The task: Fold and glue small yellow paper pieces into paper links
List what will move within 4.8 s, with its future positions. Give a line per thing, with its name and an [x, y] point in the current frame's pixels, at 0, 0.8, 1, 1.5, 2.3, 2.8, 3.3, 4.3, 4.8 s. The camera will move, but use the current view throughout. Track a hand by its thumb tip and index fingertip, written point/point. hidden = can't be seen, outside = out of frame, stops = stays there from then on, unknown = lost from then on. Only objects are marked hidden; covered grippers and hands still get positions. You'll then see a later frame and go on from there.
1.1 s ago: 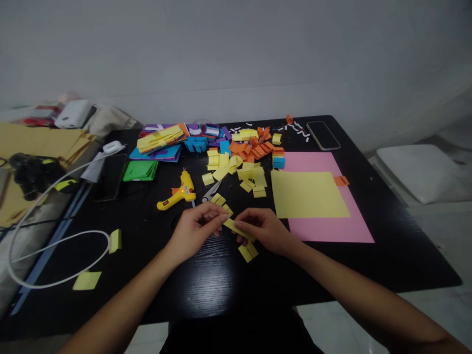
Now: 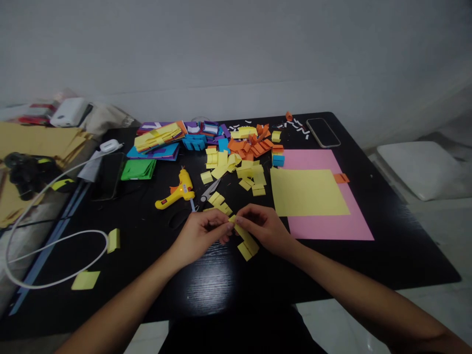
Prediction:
yellow paper strip: [244, 234] [241, 225] [240, 226] [226, 214] [221, 215] [225, 211] [230, 210] [238, 213] [240, 215]
left hand: [234, 224]/[231, 230] [232, 220]/[229, 224] [232, 219]/[231, 220] [218, 205]/[216, 208] [223, 211]/[221, 215] [219, 207]/[216, 212] [224, 212]/[222, 210] [230, 221]/[231, 211] [234, 227]/[234, 224]
right hand: [234, 220]/[236, 223] [234, 220]/[236, 223] [233, 223]/[234, 224] [235, 216]/[238, 219] [238, 213]/[241, 215] [236, 221]/[237, 205] [237, 216]/[239, 206] [241, 209]/[246, 202] [240, 207]/[241, 211]

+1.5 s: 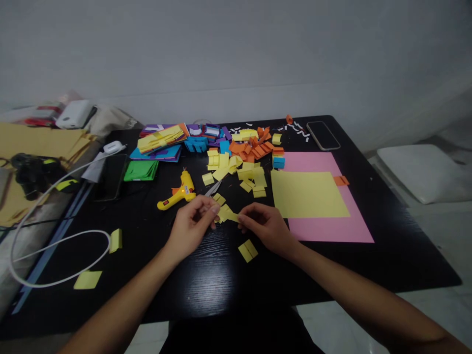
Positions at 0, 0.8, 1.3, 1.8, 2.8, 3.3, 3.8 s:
yellow paper strip: [227, 215] [222, 216] [226, 212] [231, 212] [239, 214] [241, 216] [231, 221]
left hand: [220, 206]/[218, 209] [224, 212]/[222, 217] [220, 208]/[217, 213] [226, 213]/[223, 211] [232, 222]/[232, 213] [235, 228]/[235, 225] [225, 217]/[232, 218]
right hand: [236, 217]/[239, 220] [239, 215]/[242, 217] [237, 222]/[238, 206] [238, 217]/[240, 208] [242, 210]/[247, 203] [242, 208]/[242, 212] [233, 231]/[230, 228]

